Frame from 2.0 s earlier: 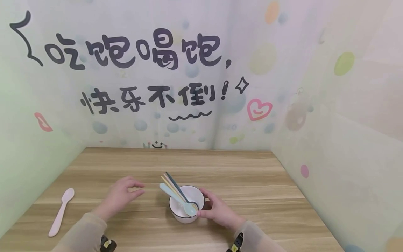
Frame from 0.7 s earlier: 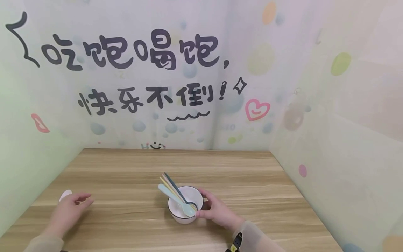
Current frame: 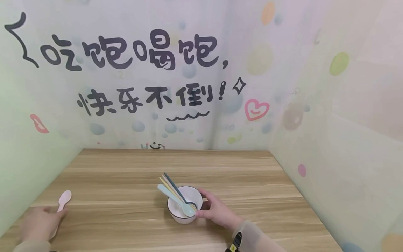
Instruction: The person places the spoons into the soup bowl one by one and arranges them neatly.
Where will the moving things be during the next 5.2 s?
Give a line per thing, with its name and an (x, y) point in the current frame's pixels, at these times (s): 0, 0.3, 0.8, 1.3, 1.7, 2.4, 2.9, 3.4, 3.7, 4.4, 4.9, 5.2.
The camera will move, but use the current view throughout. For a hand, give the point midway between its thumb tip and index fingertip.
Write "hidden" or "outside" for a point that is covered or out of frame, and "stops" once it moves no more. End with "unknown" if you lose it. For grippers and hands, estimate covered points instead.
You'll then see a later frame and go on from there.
pink plastic spoon: (59, 212) (59, 212) (73, 208) (98, 205) (119, 205) (128, 205) (127, 205) (128, 205) (128, 205) (128, 205) (127, 202) (128, 201)
left hand: (60, 206) (64, 209) (76, 209) (100, 206) (119, 207) (128, 208) (126, 209) (126, 209) (126, 209) (126, 209) (125, 207) (125, 205)

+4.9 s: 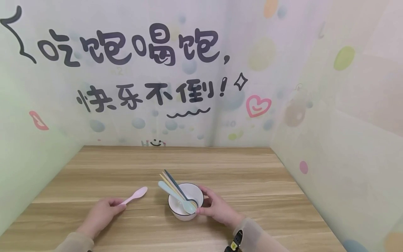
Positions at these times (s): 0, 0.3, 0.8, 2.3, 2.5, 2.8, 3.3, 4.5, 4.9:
pink plastic spoon: (128, 200) (128, 199) (126, 195) (134, 188) (138, 189) (145, 190) (154, 192) (167, 194) (168, 195)
left hand: (126, 204) (126, 202) (123, 198) (130, 193) (135, 193) (141, 194) (149, 196) (162, 197) (164, 196)

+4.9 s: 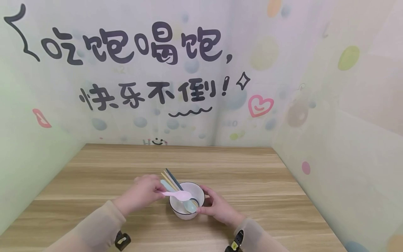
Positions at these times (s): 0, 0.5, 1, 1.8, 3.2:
pink plastic spoon: (169, 194) (172, 195) (174, 198) (176, 199) hidden
left hand: (165, 195) (168, 196) (171, 198) (174, 199) unknown

